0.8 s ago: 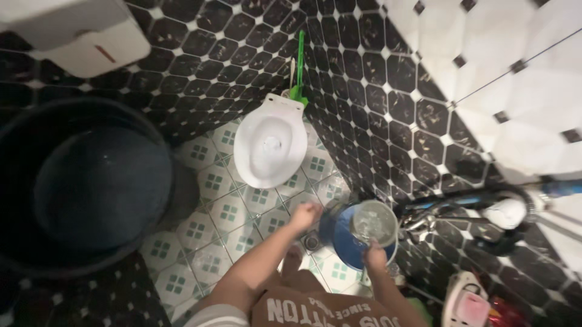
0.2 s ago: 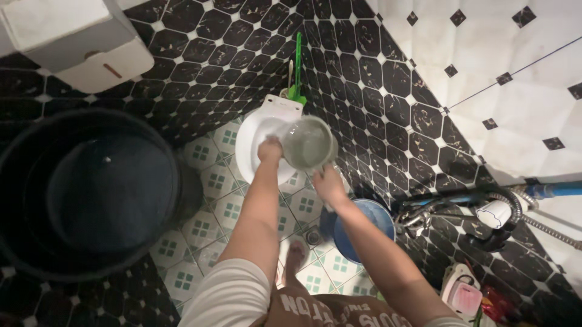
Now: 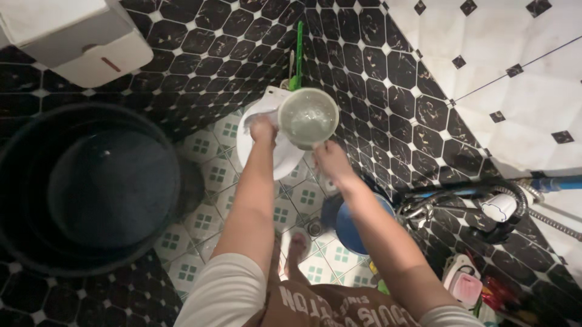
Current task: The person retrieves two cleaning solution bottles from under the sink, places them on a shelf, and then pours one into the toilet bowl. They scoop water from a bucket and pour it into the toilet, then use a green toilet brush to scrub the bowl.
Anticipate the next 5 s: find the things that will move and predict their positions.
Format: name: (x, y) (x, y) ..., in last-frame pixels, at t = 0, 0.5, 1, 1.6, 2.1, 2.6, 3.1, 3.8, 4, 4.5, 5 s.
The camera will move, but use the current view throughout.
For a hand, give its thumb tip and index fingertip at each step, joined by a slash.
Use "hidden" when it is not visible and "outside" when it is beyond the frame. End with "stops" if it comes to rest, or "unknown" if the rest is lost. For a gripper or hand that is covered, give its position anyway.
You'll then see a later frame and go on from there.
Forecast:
grey-green plastic water dipper: (308, 120) (282, 123) (215, 139) (227, 115) (231, 124) (232, 135) (233, 135) (229, 141) (222, 139) (211, 153) (203, 165)
green toilet brush: (298, 62) (298, 62) (298, 62) (298, 62) (290, 64) (286, 71) (309, 83) (319, 125) (299, 150) (274, 171) (270, 166)
left hand: (263, 111)/(270, 120) (274, 133)/(280, 148) (219, 157)/(230, 160) (234, 132)/(242, 139) (238, 139)/(244, 142) (238, 148)/(243, 152) (239, 149)/(243, 154) (226, 155)/(230, 165) (221, 158)/(228, 168) (215, 169)/(219, 176) (205, 185)/(210, 187)
right hand: (315, 146)/(314, 152) (281, 154)/(282, 149) (252, 175)/(250, 172) (309, 58)/(304, 51) (297, 41)/(285, 35) (290, 47)/(285, 44) (312, 75)/(316, 75) (325, 153)/(332, 149) (312, 179)/(317, 167) (281, 189)/(282, 185) (272, 184)/(275, 181)

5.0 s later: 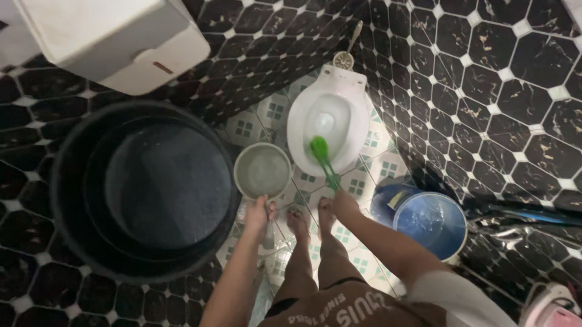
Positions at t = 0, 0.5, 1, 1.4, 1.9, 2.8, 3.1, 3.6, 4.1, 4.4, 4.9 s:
grey-green plastic water dipper: (263, 174) (264, 176) (263, 176) (261, 178) (262, 184) (289, 196) (290, 199) (292, 202) (287, 203) (288, 193) (292, 160)
green toilet brush: (326, 166) (325, 177) (319, 174) (316, 172) (326, 154) (331, 148) (335, 112) (327, 147) (334, 154) (351, 147) (352, 149)
left hand: (265, 197)/(270, 199) (266, 197)/(269, 202) (265, 199)/(269, 202) (265, 200)/(270, 207) (270, 207)/(275, 211) (302, 213)/(308, 216) (305, 217)/(310, 220) (307, 218)/(312, 221) (301, 221)/(307, 224) (298, 214)/(297, 214) (299, 178)/(274, 183)
right hand: (334, 194)/(336, 190) (329, 208)/(331, 196) (310, 209)/(316, 199) (312, 207)/(314, 195) (341, 197)/(342, 178) (366, 173)/(357, 163) (358, 142)/(364, 149) (357, 179)/(351, 168) (355, 188)/(351, 175) (365, 175)/(360, 162) (366, 175)/(363, 164)

